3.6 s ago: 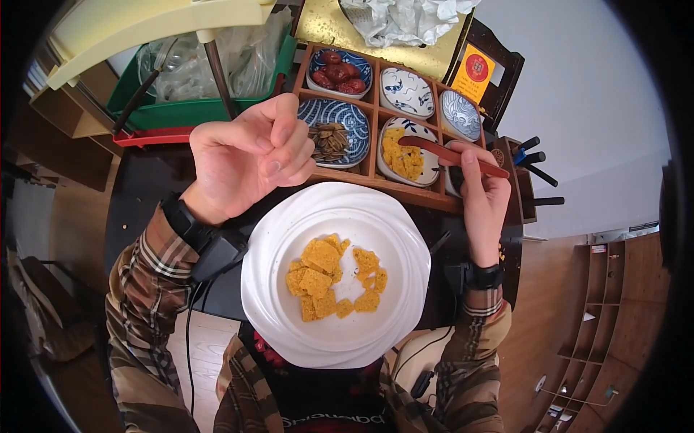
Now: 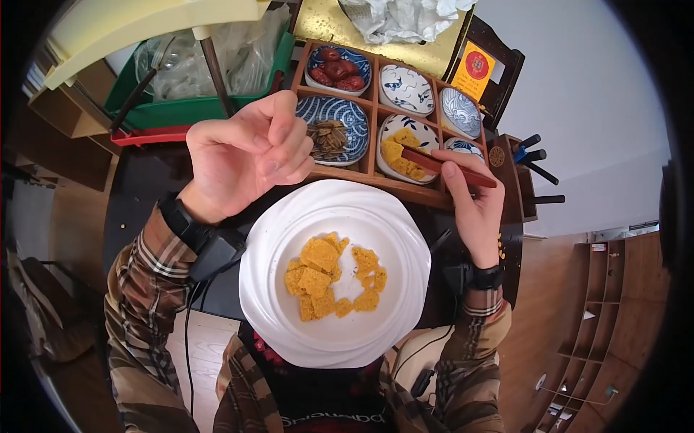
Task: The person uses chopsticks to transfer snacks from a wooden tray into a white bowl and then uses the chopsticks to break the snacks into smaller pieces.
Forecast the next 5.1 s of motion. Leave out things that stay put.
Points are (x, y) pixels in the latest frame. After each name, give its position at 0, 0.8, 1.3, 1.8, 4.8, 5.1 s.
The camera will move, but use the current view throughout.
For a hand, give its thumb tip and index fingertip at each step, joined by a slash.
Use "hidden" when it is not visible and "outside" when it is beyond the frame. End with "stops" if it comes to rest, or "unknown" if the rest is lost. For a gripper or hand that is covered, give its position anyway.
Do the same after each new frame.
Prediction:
reddish-brown wooden tongs: (449, 167) (469, 156) (465, 157) (456, 158) (465, 164) (461, 166)
right hand: (445, 165)/(438, 154) (485, 150)/(469, 147) (477, 151)/(463, 149) (473, 150)/(456, 149) (489, 150)/(467, 155) (483, 153)/(461, 157)

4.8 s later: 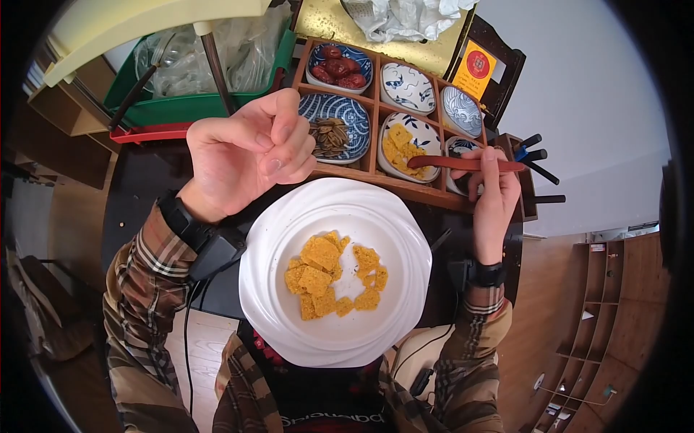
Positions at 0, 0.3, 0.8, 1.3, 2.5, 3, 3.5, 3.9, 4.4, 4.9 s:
reddish-brown wooden tongs: (466, 163) (462, 165) (468, 165) (463, 164) (463, 166) (453, 173) (469, 163) (410, 235) (378, 235) (449, 178)
yellow square cracker piece: hidden hidden hidden hidden hidden hidden (409, 150) (338, 269) (298, 268) (303, 264)
right hand: (491, 150)/(468, 154) (484, 152)/(463, 156) (493, 148)/(467, 157) (488, 147)/(461, 157) (492, 161)/(469, 158) (466, 167)/(455, 162) (489, 158)/(476, 156) (437, 201)/(420, 213) (390, 220)/(374, 220) (484, 160)/(458, 166)

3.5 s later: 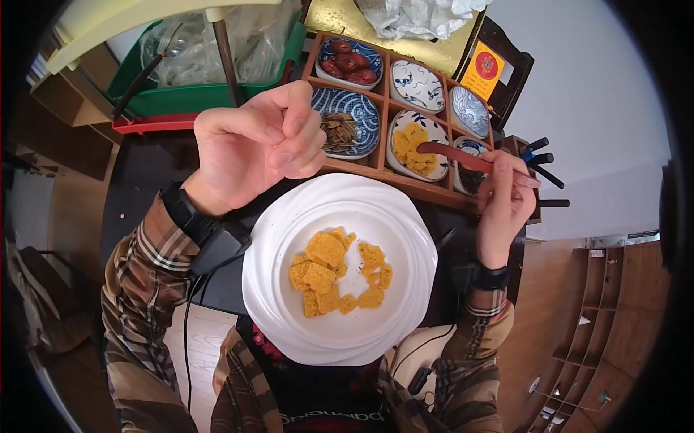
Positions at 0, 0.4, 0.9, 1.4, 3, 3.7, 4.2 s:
reddish-brown wooden tongs: (478, 163) (419, 234) (387, 233) (459, 178) (459, 160) stops
yellow square cracker piece: (419, 148) (345, 266) (303, 264) (308, 261) stops
right hand: (498, 159)/(485, 157) (447, 200)/(429, 212) (399, 218)/(383, 217) (494, 160)/(468, 166) (480, 151)/(462, 150) stops

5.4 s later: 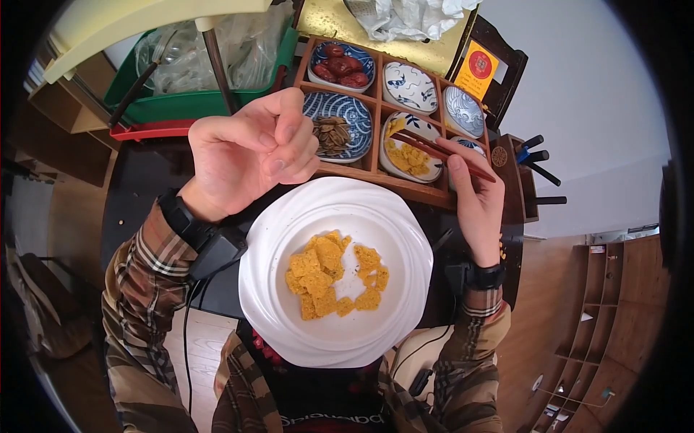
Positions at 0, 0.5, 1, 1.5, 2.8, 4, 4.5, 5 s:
reddish-brown wooden tongs: (445, 154) (449, 155) (455, 156) (445, 158) (458, 176) (409, 222) (397, 219) (474, 155)
yellow square cracker piece: hidden hidden hidden hidden (404, 160) (327, 251) (316, 247) (323, 243)
right hand: (451, 158)/(443, 144) (459, 155)/(450, 147) (467, 154)/(456, 148) (452, 161)/(441, 150) (478, 178)/(465, 167) (444, 192)/(422, 204) (415, 199)/(397, 206) (509, 152)/(484, 151)

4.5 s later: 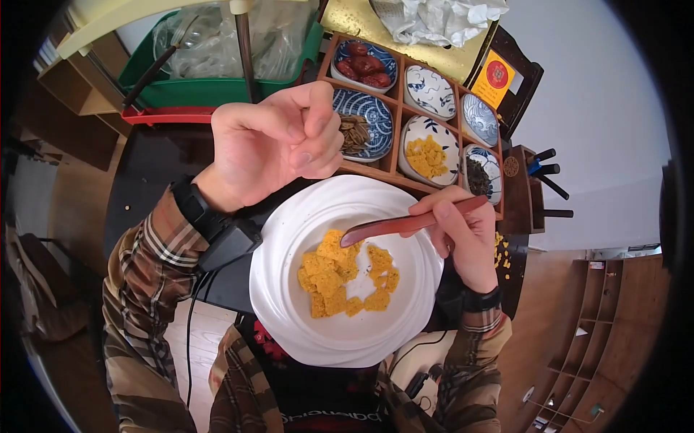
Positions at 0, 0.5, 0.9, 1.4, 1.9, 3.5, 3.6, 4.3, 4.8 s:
reddish-brown wooden tongs: (414, 222) (491, 164) (486, 175) (473, 169) (471, 166) (464, 166) (460, 167) (463, 167) (474, 166)
right hand: (434, 203)/(414, 209) (525, 164)/(500, 161) (509, 165)/(492, 166) (501, 158)/(481, 161) (488, 159)/(476, 159) (472, 169)/(462, 161) (467, 170)/(458, 160) (461, 172)/(454, 156) (481, 171)/(472, 160)

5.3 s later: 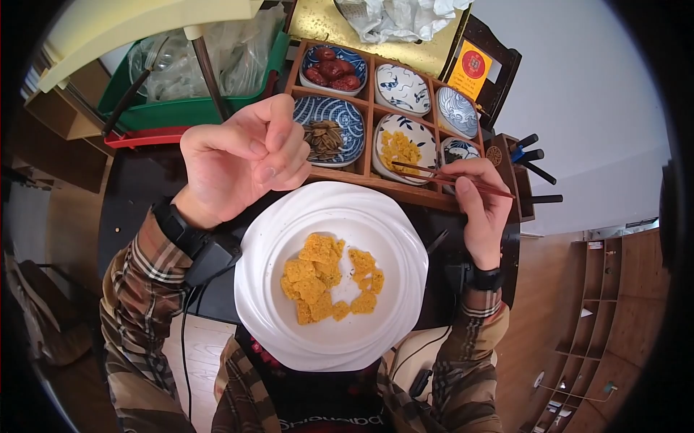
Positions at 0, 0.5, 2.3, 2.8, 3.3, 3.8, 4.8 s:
reddish-brown wooden tongs: (452, 180) (439, 176) (460, 164) (465, 161) (460, 163) (416, 220) (455, 167)
small yellow cracker fragment: hidden hidden hidden hidden (404, 154) (328, 245) (311, 237)
right hand: (457, 179)/(447, 170) (441, 178)/(433, 165) (466, 158)/(454, 156) (480, 155)/(463, 153) (471, 156)/(456, 155) (444, 200)/(423, 206) (469, 159)/(456, 159)

